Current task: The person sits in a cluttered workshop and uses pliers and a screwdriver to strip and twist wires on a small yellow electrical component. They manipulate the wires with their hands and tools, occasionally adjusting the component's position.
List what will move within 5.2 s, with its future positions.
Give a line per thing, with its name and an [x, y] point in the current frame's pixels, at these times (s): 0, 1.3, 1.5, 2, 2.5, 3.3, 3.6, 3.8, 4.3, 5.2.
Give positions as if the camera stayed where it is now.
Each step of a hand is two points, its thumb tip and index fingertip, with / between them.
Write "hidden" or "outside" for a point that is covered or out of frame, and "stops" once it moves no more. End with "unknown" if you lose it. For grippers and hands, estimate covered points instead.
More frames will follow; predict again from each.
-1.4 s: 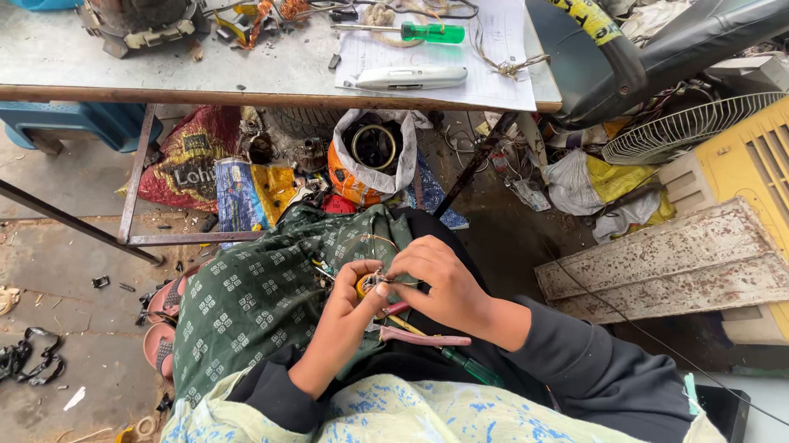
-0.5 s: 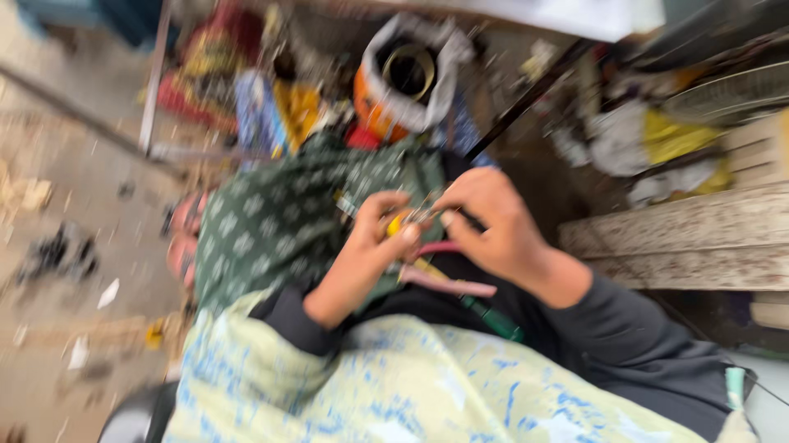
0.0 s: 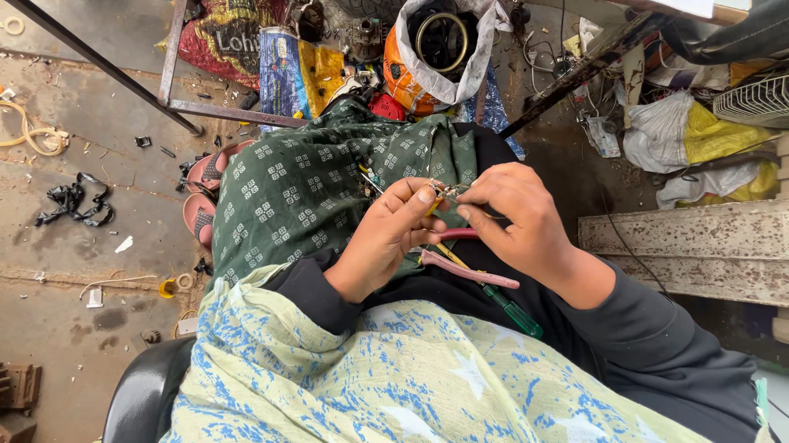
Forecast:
small yellow transformer coil: [435, 198] [438, 218] [433, 216] [434, 221] [433, 220] [430, 213] [445, 224] [442, 223] [452, 228] [439, 218]
left hand: [425, 191]/[440, 193] [452, 233]/[446, 207] [443, 225]/[442, 208] [449, 235]/[440, 206] [442, 223]/[443, 206] [437, 223]/[444, 201] [446, 241]/[449, 202] [439, 230]/[450, 205] [423, 209]/[451, 202] [437, 226]/[448, 207]
right hand: [464, 210]/[469, 201] [463, 217]/[465, 197] [464, 222]/[463, 199] [458, 216]/[459, 207] [459, 220]/[457, 211] [463, 226]/[450, 208] [469, 221]/[458, 211] [465, 220]/[456, 211] [469, 222]/[458, 214] [467, 221]/[461, 206]

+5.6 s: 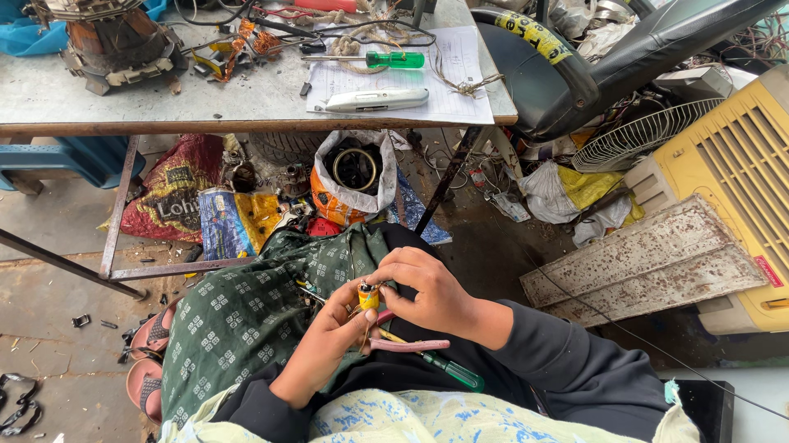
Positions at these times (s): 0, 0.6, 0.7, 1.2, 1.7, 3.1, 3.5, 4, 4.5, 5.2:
small yellow transformer coil: [369, 297] [363, 293] [361, 289] [356, 286] [353, 287] [343, 296] [328, 298] [314, 298] [351, 307] [346, 307]
thin copper wire strand: hidden hidden hidden hidden hidden hidden hidden [352, 286] [365, 292] [390, 274]
left hand: [372, 311]/[377, 285] [348, 290]/[366, 278] [343, 287]/[362, 276] [352, 291]/[360, 278] [352, 291]/[355, 277] [359, 300]/[360, 289] [348, 300]/[342, 289] [333, 294]/[328, 286] [361, 300]/[366, 295] [346, 292]/[352, 291]
right hand: [385, 289]/[375, 280] [379, 293]/[366, 272] [375, 298]/[362, 272] [366, 303]/[368, 286] [372, 295]/[374, 286] [371, 297]/[355, 288] [360, 312]/[339, 279] [373, 283]/[368, 279] [377, 278]/[370, 281] [391, 255]/[388, 256]

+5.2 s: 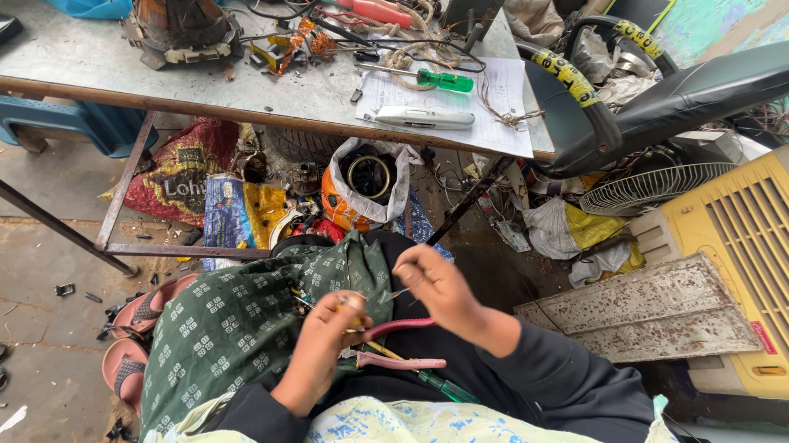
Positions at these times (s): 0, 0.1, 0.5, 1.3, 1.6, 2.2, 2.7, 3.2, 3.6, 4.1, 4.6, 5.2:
small yellow transformer coil: [349, 315] [324, 308] [338, 312] [341, 323] [338, 324] [334, 322] [331, 326] [361, 338] hidden hidden hidden hidden
thin copper wire strand: [401, 289] [408, 290] [400, 296] [382, 307] [375, 311] [368, 308] [368, 309] hidden hidden hidden hidden hidden
left hand: [351, 300]/[357, 299] [331, 290]/[337, 291] [365, 308]/[365, 293] [370, 321]/[367, 318] [368, 320]/[368, 314] [363, 315]/[362, 312] [362, 317]/[362, 311] [376, 353]/[373, 319] [352, 334]/[352, 315] [348, 348]/[342, 322] [401, 350]/[414, 303] [375, 319]/[399, 297]
right hand: [405, 270]/[400, 270] [418, 260]/[414, 261] [374, 279]/[371, 284] [378, 299]/[374, 296] [376, 302]/[372, 293] [375, 319]/[366, 304] [372, 315]/[370, 305] [380, 311]/[382, 303] [389, 317]/[389, 310] [403, 324]/[402, 317] [383, 334]/[381, 330] [390, 321]/[391, 312]

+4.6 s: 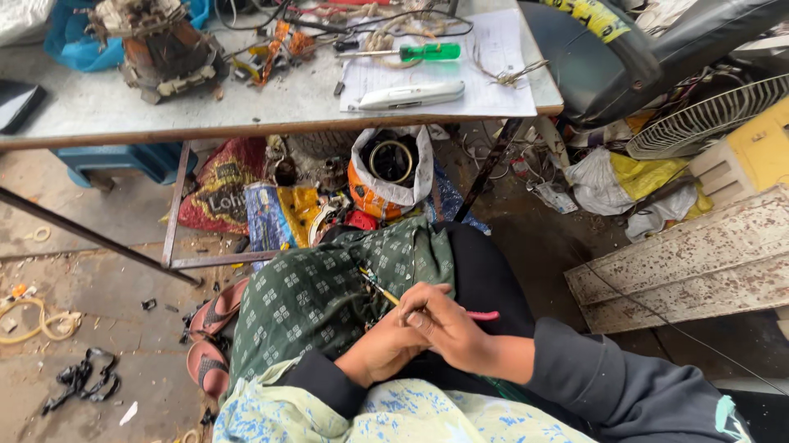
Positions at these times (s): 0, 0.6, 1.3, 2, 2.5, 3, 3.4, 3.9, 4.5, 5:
thin copper wire strand: hidden hidden hidden [421, 292] [417, 309] [418, 296] [422, 300] [424, 293] [424, 290] [433, 292]
left hand: [432, 330]/[442, 284] [404, 303]/[425, 280] [410, 296]/[430, 305] [411, 295]/[417, 277] [404, 290]/[429, 279] [412, 294]/[433, 285] [426, 304]/[436, 300] [419, 296]/[439, 290] [414, 290]/[421, 307] [421, 299]/[432, 309]
right hand: [412, 316]/[409, 313] [418, 304]/[417, 294] [414, 317]/[415, 309] [421, 294]/[417, 285] [426, 308]/[424, 301] [422, 303]/[420, 295] [424, 303]/[420, 294] [430, 297]/[425, 290] [432, 295]/[426, 289] [441, 286]/[438, 284]

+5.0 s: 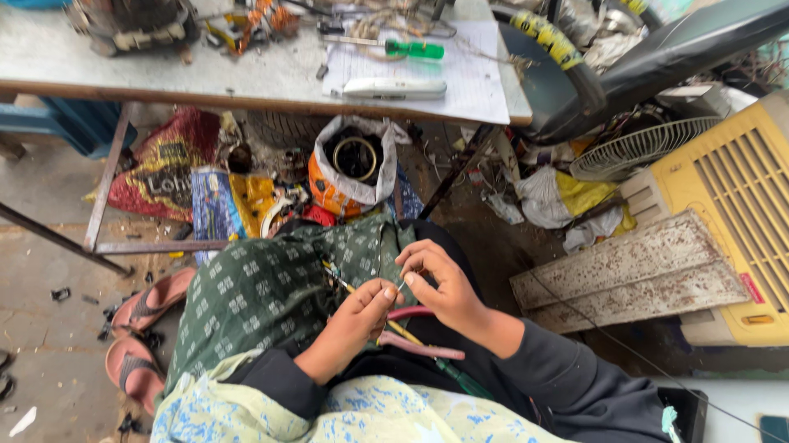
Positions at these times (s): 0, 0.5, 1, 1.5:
right hand: [410, 278]/[407, 276] [400, 290]/[396, 282] [400, 291]/[392, 280] [405, 289]/[399, 286]

